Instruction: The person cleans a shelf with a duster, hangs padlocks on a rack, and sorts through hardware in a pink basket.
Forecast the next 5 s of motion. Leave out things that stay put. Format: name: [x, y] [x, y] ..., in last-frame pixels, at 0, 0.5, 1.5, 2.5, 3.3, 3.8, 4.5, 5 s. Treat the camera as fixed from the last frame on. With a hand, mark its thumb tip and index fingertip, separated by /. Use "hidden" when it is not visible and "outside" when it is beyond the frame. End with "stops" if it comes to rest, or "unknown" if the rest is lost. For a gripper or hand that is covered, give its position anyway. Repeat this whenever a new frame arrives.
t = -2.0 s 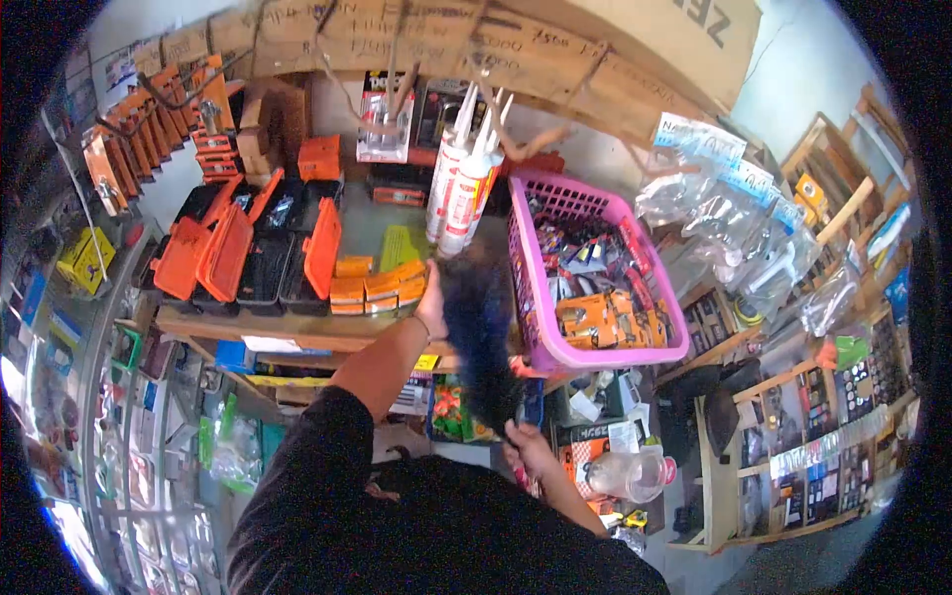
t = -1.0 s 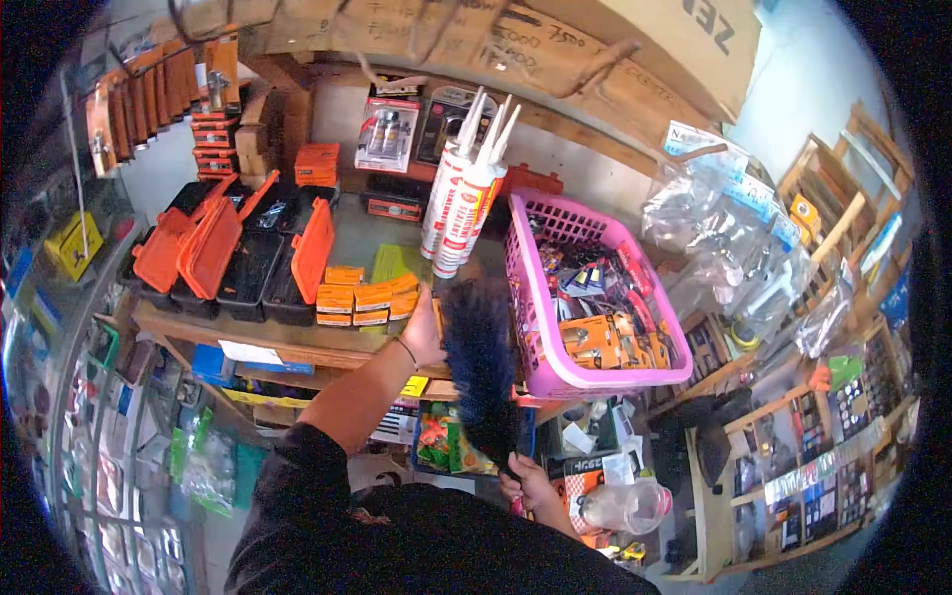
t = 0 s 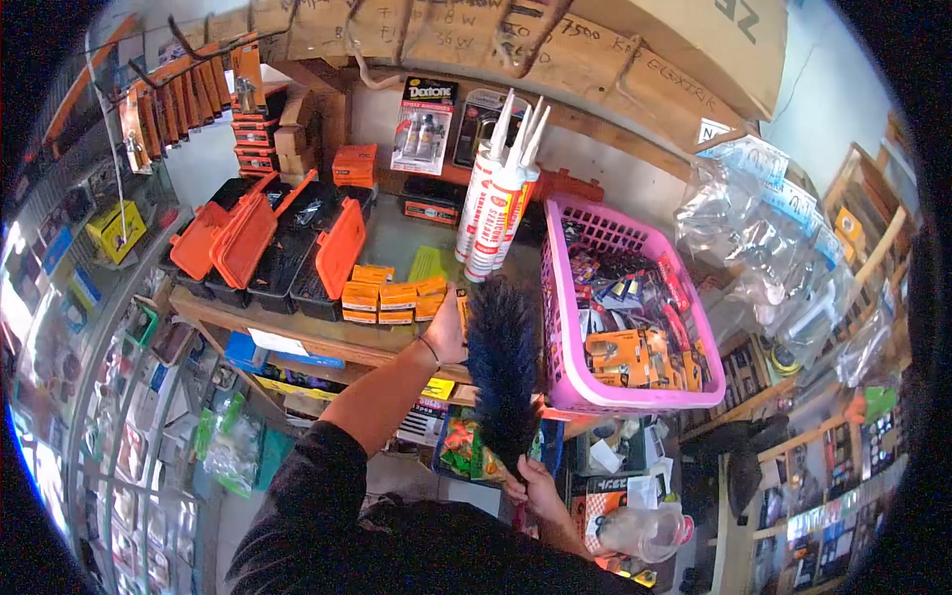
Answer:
dark blue feather duster: [504, 387] [501, 390] [499, 385] [498, 390] [475, 395] [484, 394] [498, 386] [498, 386]
right hand: [522, 456]/[505, 473] [514, 460]/[504, 478] [506, 455]/[492, 469] [521, 456]/[510, 471] [505, 461]/[500, 479] [490, 470]/[489, 484] [488, 471]/[482, 487] [497, 473]/[493, 493]

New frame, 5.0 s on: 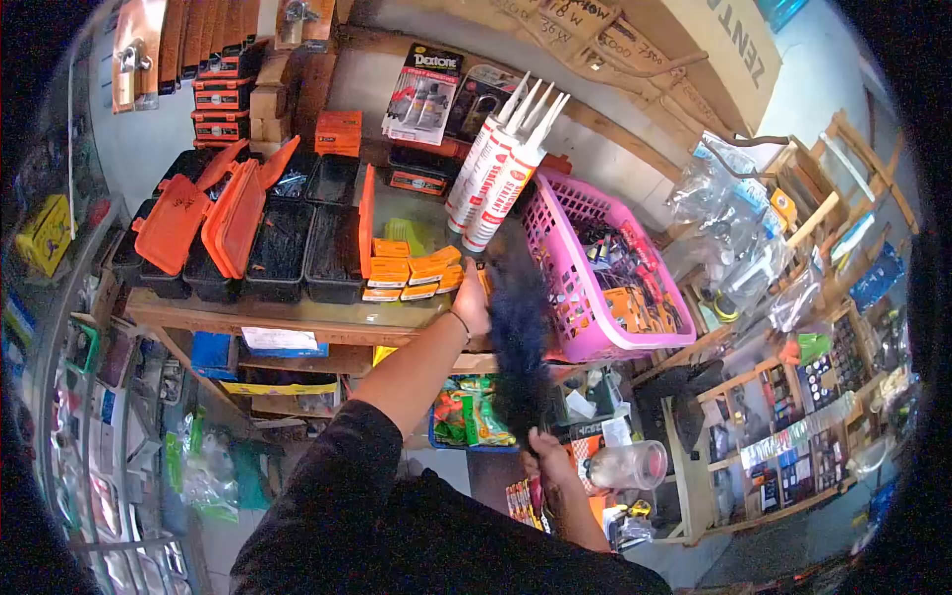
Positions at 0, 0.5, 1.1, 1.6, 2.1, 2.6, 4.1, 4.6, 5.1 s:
dark blue feather duster: [519, 348] [524, 345] [504, 361] [521, 362] [534, 355] [531, 346] [508, 354] [503, 359] [513, 343]
orange and white padlock pack: [486, 284] [487, 285] hidden hidden [496, 295] [492, 293] hidden [516, 287] [487, 278]
left hand: [474, 255]/[519, 267] [477, 257]/[514, 260] [478, 260]/[519, 267] [492, 258]/[519, 267] [498, 264]/[524, 269] [477, 251]/[520, 262] [493, 254]/[530, 272] [483, 251]/[521, 262] [486, 250]/[515, 260]
right hand: [535, 428]/[534, 447] [538, 421]/[540, 441] [534, 427]/[535, 445] [548, 438]/[529, 458] [543, 427]/[537, 441] [543, 422]/[545, 440] [549, 410]/[544, 426] [542, 415]/[543, 431] [537, 406]/[528, 424]

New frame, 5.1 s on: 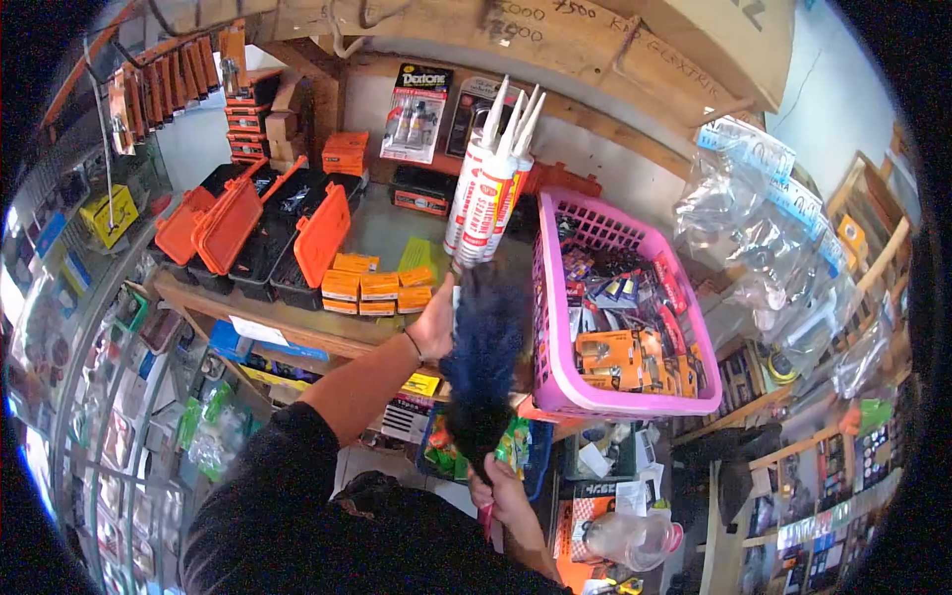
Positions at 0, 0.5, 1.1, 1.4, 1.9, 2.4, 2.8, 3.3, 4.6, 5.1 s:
dark blue feather duster: [480, 378] [490, 381] [450, 400] [450, 396] [453, 397] [472, 388] [469, 384] [461, 390] [467, 390] [490, 388]
orange and white padlock pack: [457, 303] [458, 320] [473, 320] [475, 320] [477, 320] [479, 319] [480, 319] [481, 318] hidden [456, 321]
left hand: [455, 273]/[494, 287] [447, 273]/[491, 282] [439, 281]/[485, 293] [431, 277]/[485, 290] [434, 276]/[487, 292] [436, 274]/[486, 290] [442, 277]/[489, 290] stops
right hand: [493, 452]/[479, 470] [495, 454]/[489, 472] [474, 472]/[479, 491] [472, 471]/[467, 488] [479, 470]/[482, 487] [493, 459]/[487, 476] [493, 456]/[490, 474] [482, 465]/[483, 481] [482, 464]/[479, 481] [493, 463]/[491, 480]

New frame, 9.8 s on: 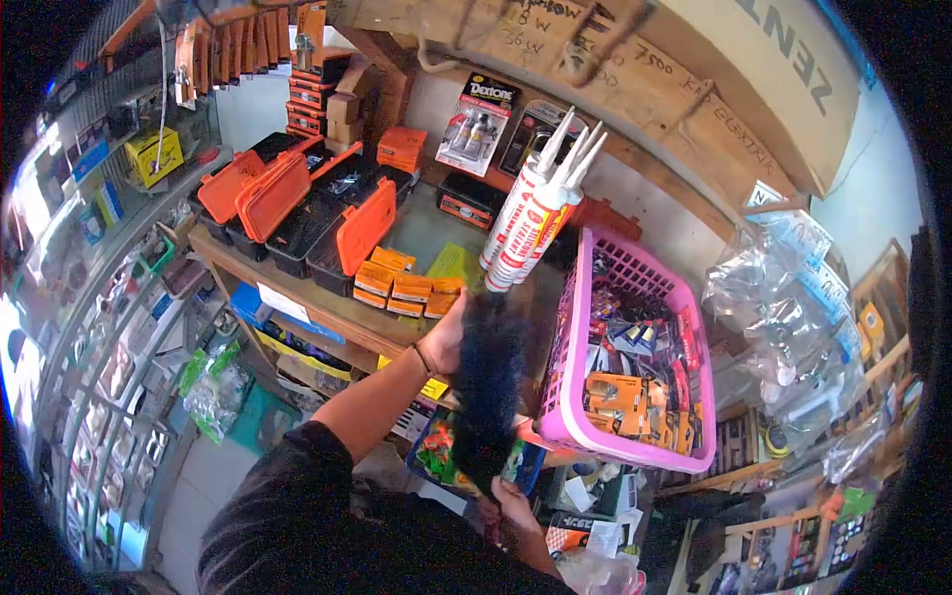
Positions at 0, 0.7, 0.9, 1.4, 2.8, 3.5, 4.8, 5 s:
dark blue feather duster: [488, 408] [482, 410] [463, 407] [461, 407] [459, 406] [486, 402] [528, 338] [523, 323]
orange and white padlock pack: hidden hidden [494, 335] [491, 337] [496, 337] [466, 328] [350, 456] [345, 456]
left hand: [466, 285]/[512, 308] [466, 283]/[516, 305] [461, 291]/[507, 312] [463, 293]/[506, 311] [469, 291]/[512, 313] [471, 286]/[516, 305] [350, 413]/[384, 449] [348, 441]/[374, 452]
right hand: [499, 476]/[491, 490] [498, 480]/[491, 496] [480, 483]/[477, 498] [475, 480]/[474, 498] [472, 480]/[470, 499] [481, 476]/[476, 490] [513, 386]/[533, 378] [514, 378]/[530, 376]

